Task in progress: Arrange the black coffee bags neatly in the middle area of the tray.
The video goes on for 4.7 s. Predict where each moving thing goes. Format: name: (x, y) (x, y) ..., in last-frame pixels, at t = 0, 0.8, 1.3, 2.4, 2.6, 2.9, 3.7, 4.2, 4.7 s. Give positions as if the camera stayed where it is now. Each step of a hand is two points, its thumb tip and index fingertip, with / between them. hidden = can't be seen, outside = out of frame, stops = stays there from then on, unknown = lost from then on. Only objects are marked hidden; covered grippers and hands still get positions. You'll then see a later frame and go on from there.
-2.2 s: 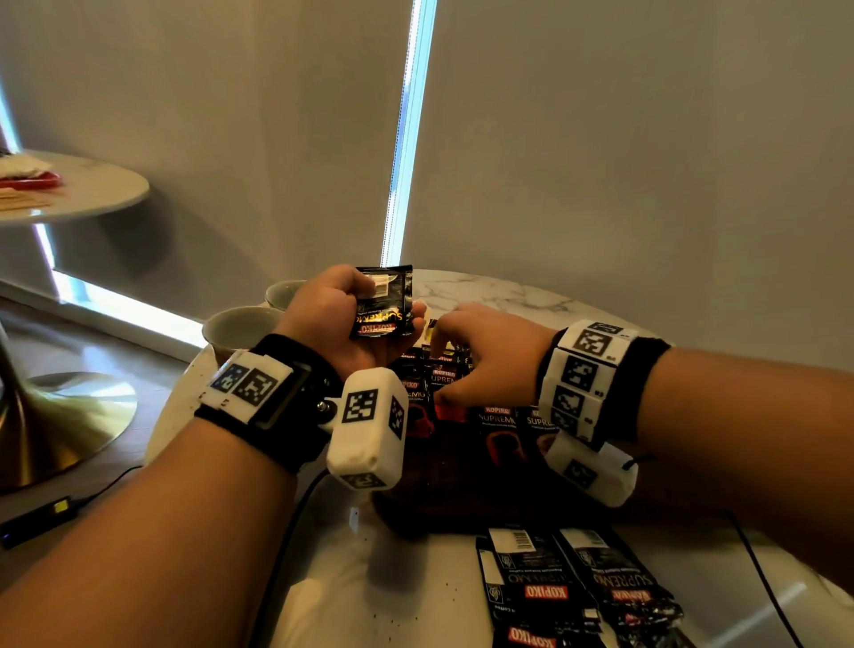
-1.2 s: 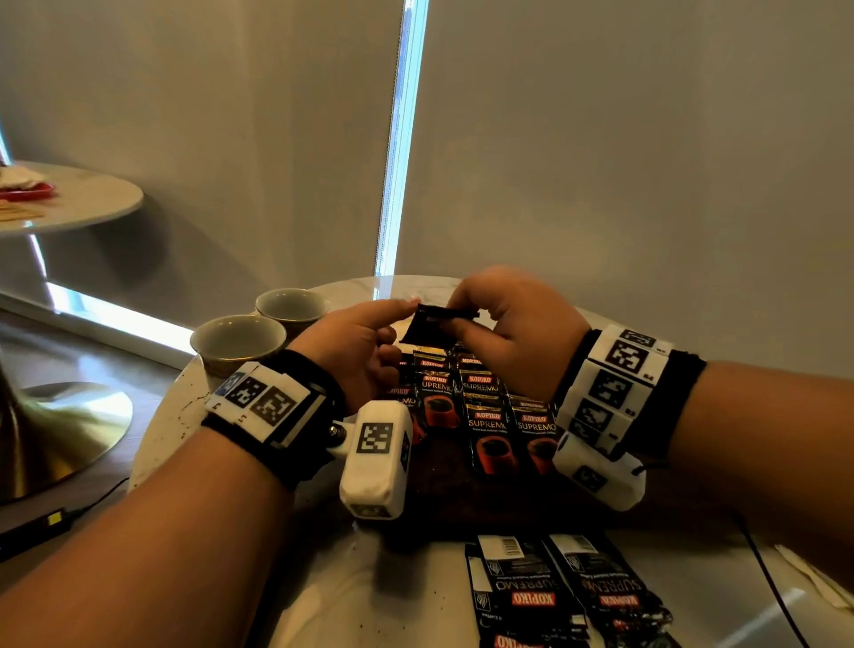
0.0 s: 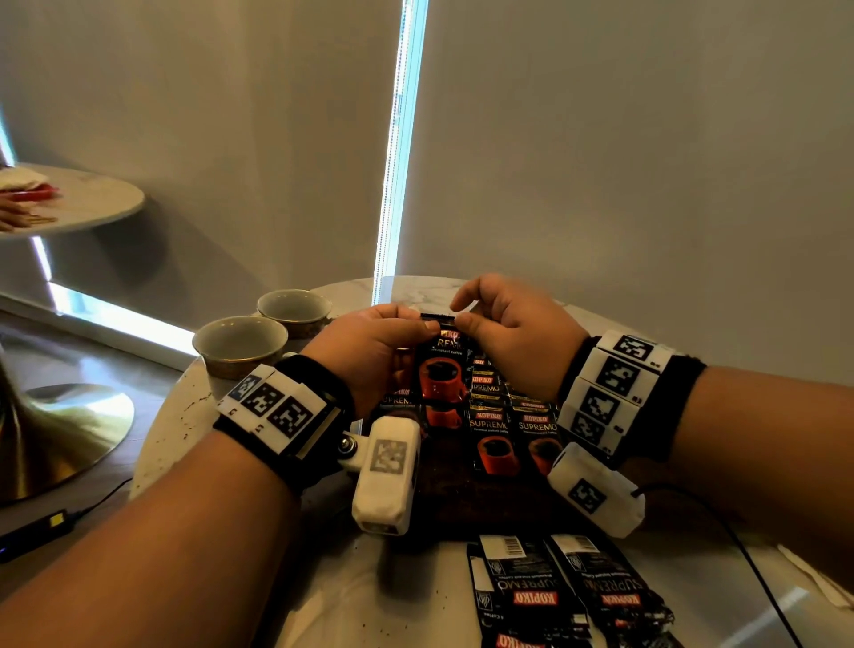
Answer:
black coffee sachet: (442, 361) (448, 358) (431, 397) (430, 411) (430, 410) (436, 414) (436, 414) hidden hidden
bunch of black coffee sachets: (608, 588) (608, 588) (608, 588) (608, 588) (608, 588) (608, 588) (608, 588) (602, 614) (601, 592)
left hand: (434, 328)/(427, 326) (418, 309)/(419, 319) (367, 284)/(385, 299) (369, 289)/(387, 303) (378, 295)/(393, 311) (402, 313)/(423, 330) (423, 315)/(448, 327) (554, 312)/(571, 332) (523, 324)/(548, 355)
right hand: (454, 315)/(449, 311) (433, 400)/(444, 349) (420, 436)/(418, 384) (431, 442)/(430, 399) (431, 441)/(437, 397) (458, 410)/(467, 379) outside/(574, 565) outside/(570, 579) (664, 646)/(590, 574)

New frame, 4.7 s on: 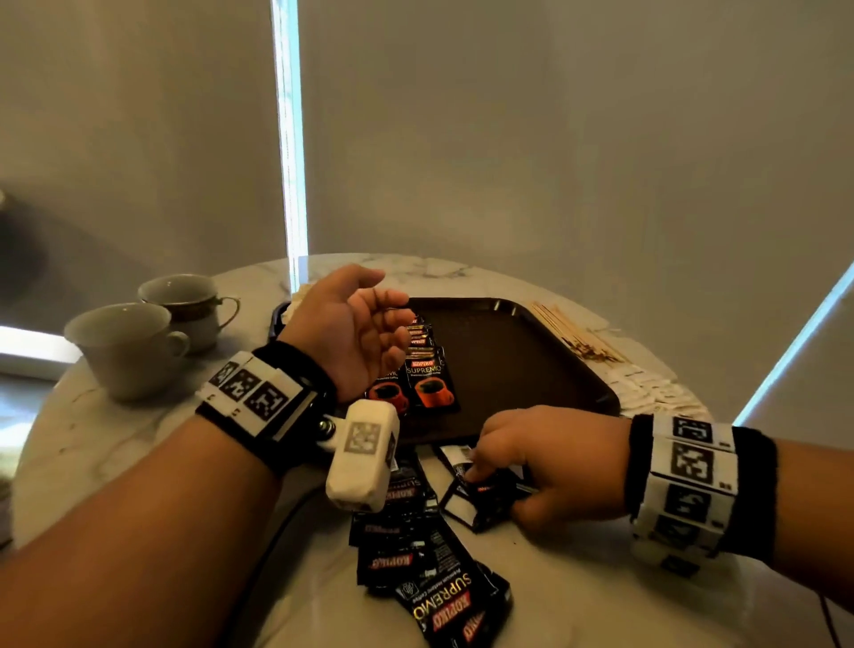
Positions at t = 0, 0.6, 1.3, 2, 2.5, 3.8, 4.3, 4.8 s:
bunch of black coffee sachets: (480, 492) (482, 476) (456, 344) (434, 326) (401, 322) (346, 293) (340, 298) (398, 327)
bunch of black coffee sachets: (394, 521) (394, 521) (394, 521) (394, 521) (394, 521) (396, 520) (422, 422) (431, 276)
left hand: (382, 277)/(405, 301) (387, 279)/(410, 306) (453, 341)/(479, 325) (419, 286)/(458, 328) (407, 286)/(433, 308) (347, 259)/(355, 264) (341, 272)/(349, 260) (390, 269)/(440, 295)
right hand: (504, 510)/(454, 472) (500, 476)/(492, 471) (476, 334)/(445, 316) (459, 323)/(439, 294) (399, 372)/(401, 346) (388, 562)/(340, 491) (432, 418)/(386, 402) (451, 278)/(423, 250)

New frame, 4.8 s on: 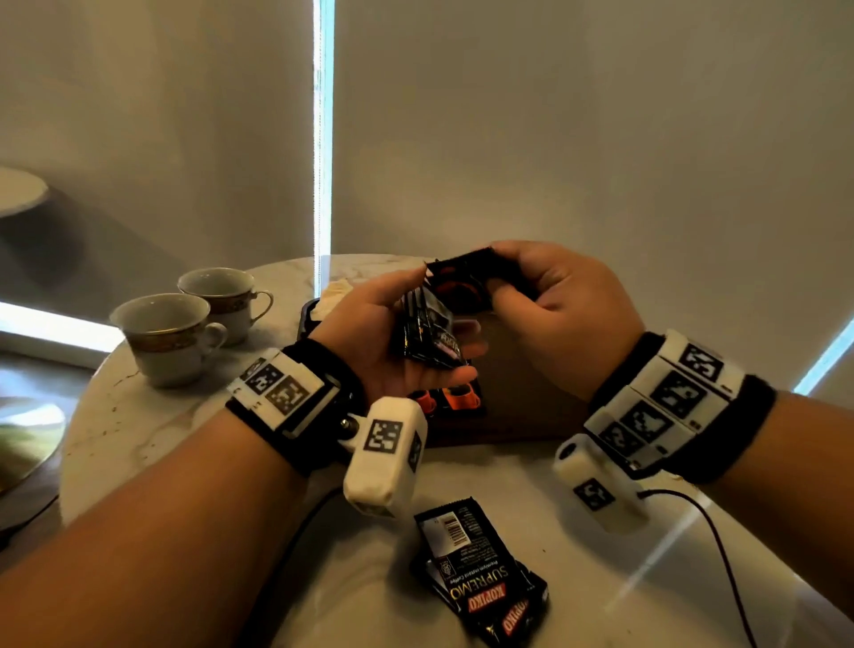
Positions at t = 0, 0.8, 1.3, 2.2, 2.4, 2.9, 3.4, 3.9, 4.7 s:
bunch of black coffee sachets: (428, 329) (436, 331) (439, 340) (372, 304) (373, 306) (423, 329) (446, 349) (463, 342) (452, 346)
bunch of black coffee sachets: (470, 279) (463, 327) (460, 340) hidden hidden hidden hidden hidden hidden
bunch of black coffee sachets: (478, 575) (478, 575) (478, 575) (458, 505) (508, 329) (473, 306) hidden hidden hidden
left hand: (429, 271)/(476, 299) (452, 284)/(490, 305) (453, 308)/(471, 325) (376, 265)/(391, 270) (377, 262)/(394, 270) (434, 283)/(467, 301) (452, 295)/(472, 316) (458, 303)/(496, 322) (459, 316)/(484, 324)
right hand: (492, 282)/(465, 253) (430, 380)/(459, 316) (423, 392)/(446, 327) (464, 513)/(451, 501) (491, 350)/(499, 355) (461, 331)/(457, 302) (458, 390)/(465, 336) (449, 407)/(475, 338) (455, 409)/(466, 336)

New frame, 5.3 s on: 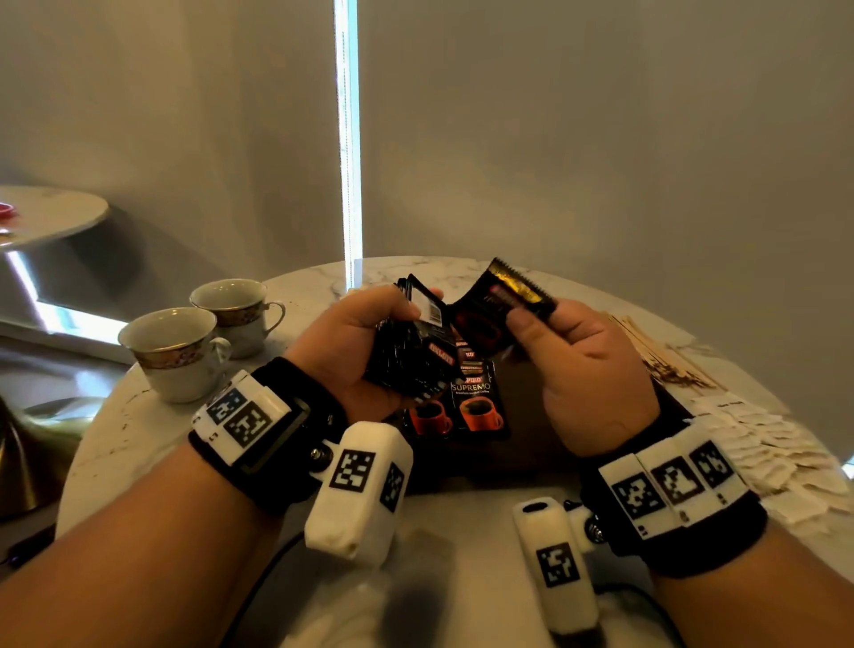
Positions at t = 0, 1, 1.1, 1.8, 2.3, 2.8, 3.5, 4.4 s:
bunch of black coffee sachets: (412, 345) (413, 368) (392, 338) (228, 285) (213, 283) (214, 283) (288, 306) (321, 326)
black coffee sachet: (499, 307) (471, 354) (477, 346) (348, 390) (315, 399) (317, 406) (318, 409) hidden
left hand: (420, 319)/(447, 299) (447, 335)/(472, 343) (421, 306)/(445, 318) (200, 240)/(287, 250) (172, 238)/(272, 245) (170, 236)/(248, 231) (252, 247)/(296, 251) (322, 297)/(346, 279)
right hand: (509, 314)/(497, 315) (457, 415)/(471, 357) (455, 404)/(482, 348) (355, 430)/(361, 390) (324, 435)/(327, 391) (327, 446)/(324, 388) (334, 346)/(339, 275) (378, 258)/(364, 257)

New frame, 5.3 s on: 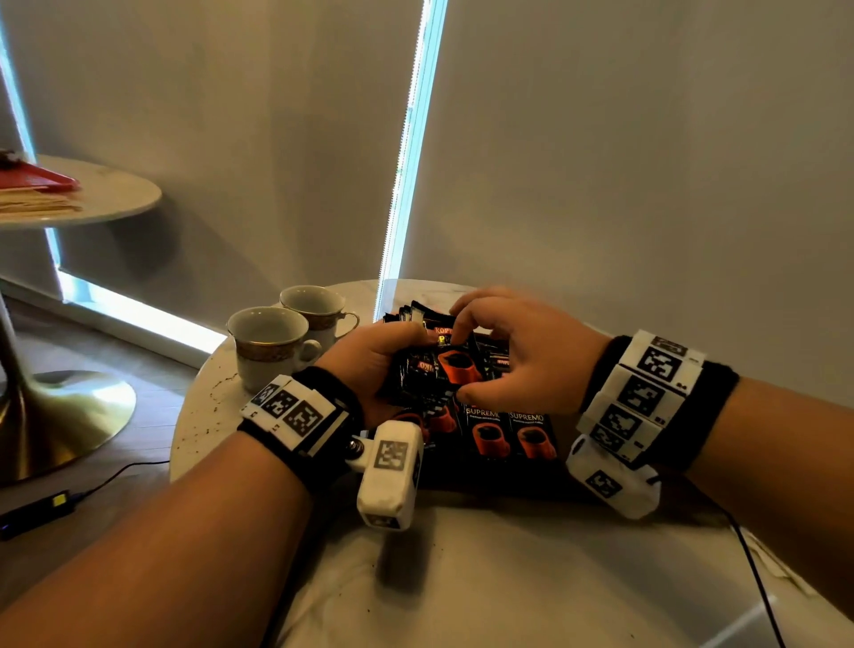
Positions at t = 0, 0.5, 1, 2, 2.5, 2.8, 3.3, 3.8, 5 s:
bunch of black coffee sachets: (411, 353) (380, 324) (371, 321) (376, 324) (406, 345) (398, 345) (405, 356) (399, 351) (357, 316)
black coffee sachet: (455, 353) (475, 354) (440, 417) (434, 429) (434, 429) (434, 429) (434, 429) (434, 429) hidden
black coffee sachet: hidden hidden hidden hidden hidden (462, 313) (443, 360) (449, 343) (416, 431)
left hand: (440, 344)/(461, 346) (381, 281)/(409, 300) (371, 276)/(407, 299) (374, 277)/(411, 303) (410, 296)/(442, 321) (417, 289)/(431, 309) (434, 338)/(457, 326) (421, 305)/(447, 318) (348, 261)/(373, 278)
right hand: (459, 389)/(451, 343) (470, 386)/(472, 339) (445, 452)/(431, 401) (446, 412)/(445, 371) (426, 360)/(407, 323) (474, 294)/(460, 289) (437, 325)/(446, 310) (438, 378)/(454, 344) (410, 441)/(409, 392)

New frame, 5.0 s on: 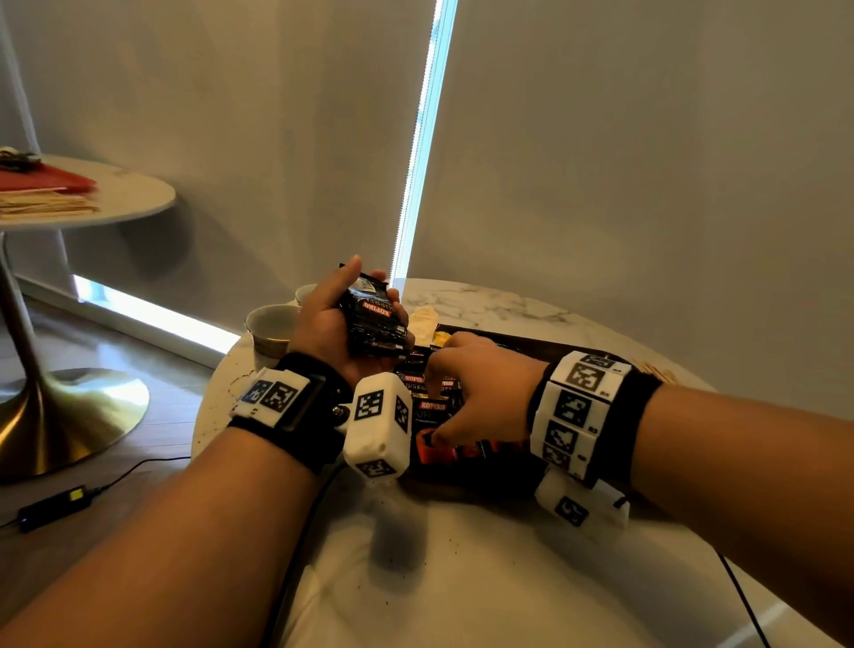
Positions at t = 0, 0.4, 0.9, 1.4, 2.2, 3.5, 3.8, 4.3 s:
bunch of black coffee sachets: (374, 314) (427, 343) (449, 352) (440, 348) (425, 349) (412, 330) (403, 321) (404, 322)
black coffee sachet: hidden hidden hidden (486, 364) (500, 330) (492, 368) (466, 417) (460, 442)
left hand: (365, 259)/(389, 277) (420, 280)/(467, 327) (442, 328)/(478, 342) (439, 334)/(466, 339) (438, 338)/(451, 328) (422, 293)/(440, 307) (404, 282)/(424, 294) (405, 281)/(427, 296)
right hand: (426, 437)/(424, 389) (440, 406)/(466, 312) (443, 402)/(474, 345) (456, 398)/(453, 332) (526, 298)/(519, 317) (478, 400)/(492, 352) (455, 451)/(454, 397) (453, 442)/(447, 408)

